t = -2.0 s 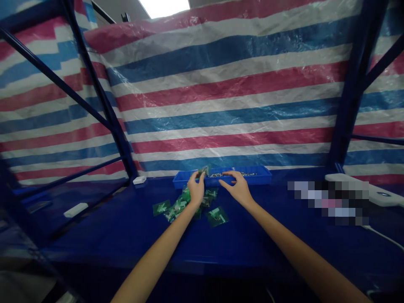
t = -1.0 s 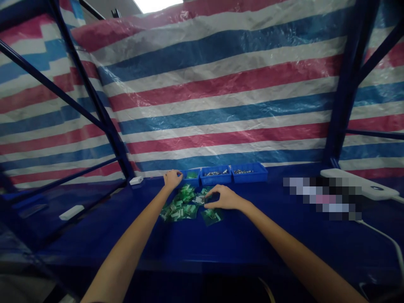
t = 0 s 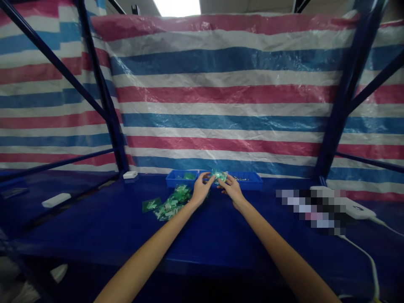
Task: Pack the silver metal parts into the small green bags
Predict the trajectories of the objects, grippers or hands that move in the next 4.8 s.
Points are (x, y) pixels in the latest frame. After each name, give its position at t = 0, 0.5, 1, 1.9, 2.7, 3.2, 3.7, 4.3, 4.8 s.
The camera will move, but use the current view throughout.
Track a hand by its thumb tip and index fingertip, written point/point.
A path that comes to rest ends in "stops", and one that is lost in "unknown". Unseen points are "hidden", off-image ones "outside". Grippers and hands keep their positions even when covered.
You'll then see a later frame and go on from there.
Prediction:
small green bag: (219, 177) (212, 177) (179, 171) hidden hidden hidden hidden hidden hidden
small green bag: hidden hidden hidden hidden (206, 198) (218, 189) (215, 179) (198, 169) (176, 170)
left hand: (214, 176)/(212, 173) (212, 179)/(210, 178) (177, 170)/(176, 171) (181, 196)/(180, 187) (198, 202)/(199, 193) (215, 179)/(215, 177) (213, 181)/(212, 181) (197, 171)/(195, 172) (173, 174)/(173, 172)
right hand: (218, 179)/(220, 174) (218, 180)/(219, 176) (212, 188)/(213, 184) (208, 203)/(204, 189) (211, 197)/(208, 193) (216, 193)/(215, 183) (217, 182)/(217, 178) (219, 184)/(220, 173) (213, 191)/(211, 184)

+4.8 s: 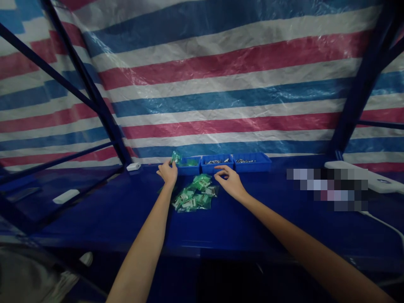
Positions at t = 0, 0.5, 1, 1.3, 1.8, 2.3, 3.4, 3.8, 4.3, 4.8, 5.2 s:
small green bag: (211, 191) (211, 191) (213, 187) (221, 172) (219, 166) (216, 168) (178, 163) hidden hidden hidden hidden
small green bag: hidden hidden hidden hidden hidden hidden hidden hidden (209, 187) (213, 178) (214, 177)
left hand: (174, 162)/(173, 160) (178, 163)/(175, 157) (190, 160)/(190, 160) (210, 169)/(211, 173) (215, 167)/(214, 167) (214, 169)/(213, 167) (177, 165)/(180, 163) (182, 164)/(181, 167) (197, 162)/(199, 163) (213, 170)/(210, 174) (214, 171)/(209, 172)
right hand: (217, 176)/(215, 169) (211, 186)/(211, 180) (210, 193)/(215, 184) (219, 175)/(222, 172) (215, 172)/(219, 167) (221, 168)/(220, 166) (213, 179)/(211, 179) (208, 191)/(208, 181) (210, 191)/(213, 178) (213, 182)/(216, 168) (214, 177)/(214, 171)

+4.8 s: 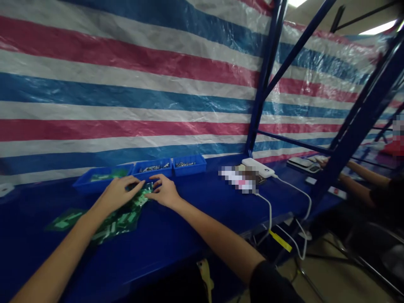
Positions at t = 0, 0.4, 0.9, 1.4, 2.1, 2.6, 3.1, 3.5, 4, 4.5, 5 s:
small green bag: (145, 193) (146, 191) (148, 186) (147, 183) (153, 181) (83, 170) (86, 176) (89, 180) hidden hidden hidden
small green bag: hidden hidden hidden hidden hidden hidden hidden (135, 211) (137, 206) (146, 186) (141, 176)
right hand: (144, 198)/(149, 180) (146, 192)/(147, 184) (149, 186)/(147, 183) (149, 181)/(146, 178) (157, 179)/(152, 179) (151, 181)/(153, 179) (148, 185)/(148, 188) (142, 191)/(141, 196) (138, 210)/(144, 201) (151, 187)/(150, 186) (148, 184)/(155, 171)

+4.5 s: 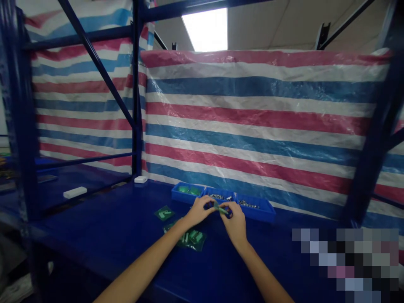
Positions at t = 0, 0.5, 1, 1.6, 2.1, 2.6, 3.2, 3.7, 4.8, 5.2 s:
small green bag: (218, 208) (217, 197) (184, 187) hidden hidden hidden hidden hidden hidden hidden
small green bag: hidden hidden hidden hidden (210, 214) (213, 211) (216, 215) (219, 206) (220, 202) (221, 201)
left hand: (218, 208)/(217, 204) (211, 196)/(208, 198) (182, 186)/(181, 187) (199, 192)/(199, 193) (210, 211)/(208, 208) (213, 212)/(214, 201) (214, 210)/(215, 207) (217, 207)/(217, 200) (217, 208)/(217, 207) (215, 201)/(217, 197)
right hand: (221, 210)/(220, 209) (220, 207)/(226, 197) (209, 217)/(209, 208) (204, 227)/(201, 217) (215, 218)/(212, 213) (216, 217)/(218, 206) (215, 217)/(222, 207) (220, 209)/(222, 204) (229, 207)/(227, 206) (229, 206)/(225, 208)

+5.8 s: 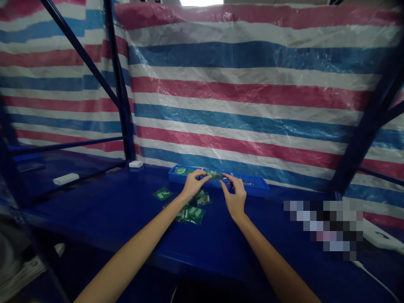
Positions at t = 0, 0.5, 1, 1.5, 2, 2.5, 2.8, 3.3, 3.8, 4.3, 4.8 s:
small green bag: (215, 175) (188, 169) hidden hidden hidden hidden hidden hidden hidden hidden hidden
small green bag: (203, 199) (203, 199) (203, 199) (204, 198) (216, 183) (216, 185) (219, 180) (181, 166) (178, 170) hidden hidden
left hand: (210, 176)/(208, 176) (187, 168)/(185, 164) (191, 174)/(192, 174) (209, 187)/(208, 192) (214, 185)/(212, 176) (215, 187)/(212, 187) (215, 183)/(213, 176) (178, 166)/(177, 164) (175, 170)/(172, 164) (182, 178)/(175, 172) (190, 193)/(185, 182)
right hand: (223, 182)/(223, 175) (219, 185)/(216, 180) (213, 191)/(209, 185) (205, 204)/(206, 192) (215, 188)/(217, 183) (218, 188)/(220, 189) (218, 183)/(223, 179) (219, 184)/(222, 180) (216, 185)/(217, 184) (198, 209)/(199, 195) (193, 222)/(193, 204)

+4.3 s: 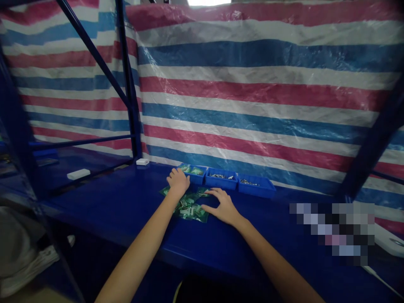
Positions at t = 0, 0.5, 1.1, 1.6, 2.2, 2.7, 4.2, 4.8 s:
small green bag: (201, 214) (202, 208) (210, 199) (218, 185) (224, 183) (201, 165) hidden hidden
left hand: (188, 176)/(180, 170) (196, 191)/(190, 180) (208, 180)/(205, 185) (218, 176)/(213, 176) (221, 186)/(220, 183) (201, 167)/(198, 165) (200, 172)/(201, 169) (203, 176)/(202, 171)
right hand: (203, 206)/(205, 193) (199, 219)/(199, 201) (205, 209)/(207, 191) (221, 184)/(224, 182) (227, 185)/(226, 184) (224, 183)/(226, 179) (214, 195)/(213, 188) (206, 207)/(205, 201)

